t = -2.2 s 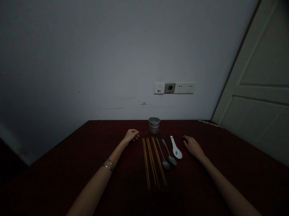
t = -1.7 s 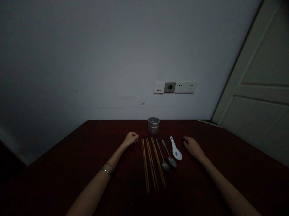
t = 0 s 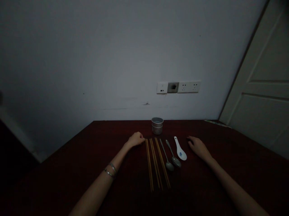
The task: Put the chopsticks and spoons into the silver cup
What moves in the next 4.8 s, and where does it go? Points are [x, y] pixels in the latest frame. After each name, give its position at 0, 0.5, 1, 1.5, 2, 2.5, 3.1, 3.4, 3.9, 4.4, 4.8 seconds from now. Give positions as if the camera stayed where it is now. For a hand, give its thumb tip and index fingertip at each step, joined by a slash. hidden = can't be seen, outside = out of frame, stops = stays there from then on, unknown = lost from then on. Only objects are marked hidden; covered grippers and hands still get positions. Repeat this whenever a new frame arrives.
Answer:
pair of wooden chopsticks: [149, 164] [149, 164] [150, 164] [149, 159] [152, 151] [155, 150] [159, 148] [158, 146] [158, 142] [159, 141] [160, 141]
left hand: [144, 140]/[143, 142] [150, 146]/[145, 146] [150, 144]/[146, 145] [150, 139]/[147, 141] [153, 129]/[151, 133] [157, 131]/[154, 134] [166, 126]/[164, 127] [163, 124]/[163, 126] [162, 125]/[164, 124] [163, 127]/[165, 126] [164, 128]/[165, 126]
right hand: [189, 141]/[186, 138] [189, 141]/[186, 138] [189, 141]/[186, 138] [190, 140]/[188, 136] [155, 149]/[153, 143] [152, 152]/[152, 154] [157, 148]/[155, 149] [157, 149]/[154, 144] [168, 118]/[164, 113] [162, 121]/[159, 117] [162, 121]/[159, 119]

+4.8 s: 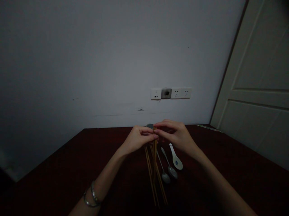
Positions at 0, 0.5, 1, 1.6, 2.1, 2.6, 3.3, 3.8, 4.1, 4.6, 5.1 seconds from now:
pair of wooden chopsticks: [154, 154] [154, 154] [155, 153] [154, 153] [155, 154] [155, 153] [155, 151] [157, 152] [156, 140] [154, 106] [150, 116]
left hand: [158, 138]/[160, 135] [158, 138]/[160, 137] [158, 138]/[160, 137] [157, 138]/[159, 138] [158, 140]/[160, 138] [162, 146]/[163, 147] [160, 141]/[162, 143] [162, 143]/[162, 144] [147, 133]/[148, 131] [130, 133]/[130, 137] [130, 135]/[131, 139]
right hand: [157, 131]/[153, 128] [158, 133]/[153, 125] [156, 132]/[152, 129] [157, 135]/[152, 128] [155, 133]/[153, 134] [158, 129]/[159, 132] [156, 130]/[155, 129] [155, 130]/[155, 132] [155, 118]/[156, 120] [153, 90]/[155, 91] [148, 102]/[149, 103]

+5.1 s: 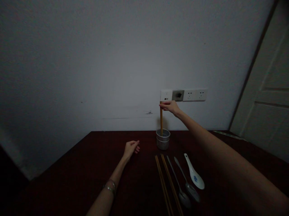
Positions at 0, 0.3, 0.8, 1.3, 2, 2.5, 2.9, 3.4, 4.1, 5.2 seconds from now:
pair of wooden chopsticks: [161, 121] [161, 125] [160, 126] [161, 126] [161, 126] [163, 126] stops
left hand: [139, 140]/[139, 145] [140, 141]/[139, 145] [139, 141]/[139, 145] [139, 141]/[139, 145] [139, 141]/[139, 145] [140, 141]/[139, 145] [141, 143]/[140, 146] [140, 143]/[141, 146] [159, 160]/[155, 163] [161, 164]/[158, 164]
right hand: [159, 105]/[160, 106] [159, 111]/[159, 112] [158, 113]/[159, 114] [159, 114]/[159, 114] [158, 115]/[159, 114] [182, 124]/[182, 123] [200, 150]/[199, 146] [199, 151]/[197, 148] stops

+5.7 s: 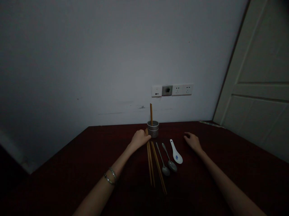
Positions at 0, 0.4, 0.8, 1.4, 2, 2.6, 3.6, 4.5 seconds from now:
pair of wooden chopsticks: [149, 157] [148, 142] [150, 143] [153, 138] [151, 140] [153, 141] [155, 142] [155, 142]
left hand: [149, 136]/[146, 140] [148, 125]/[146, 129] [151, 125]/[148, 128] [154, 125]/[154, 122] [153, 125]/[154, 125] [157, 130]/[159, 129] [160, 133]/[162, 132] [160, 133]/[162, 133]
right hand: [185, 136]/[185, 133] [161, 128]/[158, 125] [146, 140]/[145, 143] [151, 138]/[148, 140] [151, 140]/[147, 138] [161, 125]/[155, 122] [161, 124]/[158, 117] [160, 126]/[155, 120]

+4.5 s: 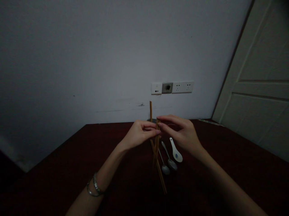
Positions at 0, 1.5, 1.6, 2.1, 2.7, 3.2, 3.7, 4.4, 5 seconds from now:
pair of wooden chopsticks: [156, 142] [148, 138] [147, 138] [149, 140] [150, 141] [153, 138] [160, 107] [154, 111] [153, 116]
left hand: [161, 133]/[163, 133] [149, 123]/[151, 122] [148, 122]/[150, 122] [151, 123]/[152, 123] [152, 123]/[152, 124] [140, 114]/[143, 117] [129, 128]/[131, 132] [129, 132]/[131, 135] [129, 132]/[131, 135]
right hand: [161, 126]/[157, 119] [160, 127]/[156, 127] [157, 131]/[153, 130] [149, 137]/[147, 137] [149, 137]/[149, 138] [153, 132]/[152, 134] [161, 102]/[162, 104] [154, 107]/[155, 108] [153, 113]/[154, 115]

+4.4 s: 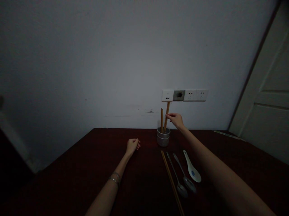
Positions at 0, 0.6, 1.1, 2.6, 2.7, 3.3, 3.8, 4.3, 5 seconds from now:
pair of wooden chopsticks: [172, 181] [172, 181] [172, 181] [172, 181] [172, 181] [172, 181] [172, 181] [171, 180] [169, 175]
left hand: [138, 139]/[140, 143] [138, 140]/[140, 143] [138, 140]/[140, 143] [138, 140]/[140, 143] [139, 140]/[140, 143] [143, 140]/[144, 144] [167, 159]/[163, 163] [168, 157]/[163, 157] [168, 152]/[164, 151]
right hand: [166, 114]/[167, 116] [164, 121]/[164, 123] [164, 121]/[164, 123] [200, 152]/[197, 148] stops

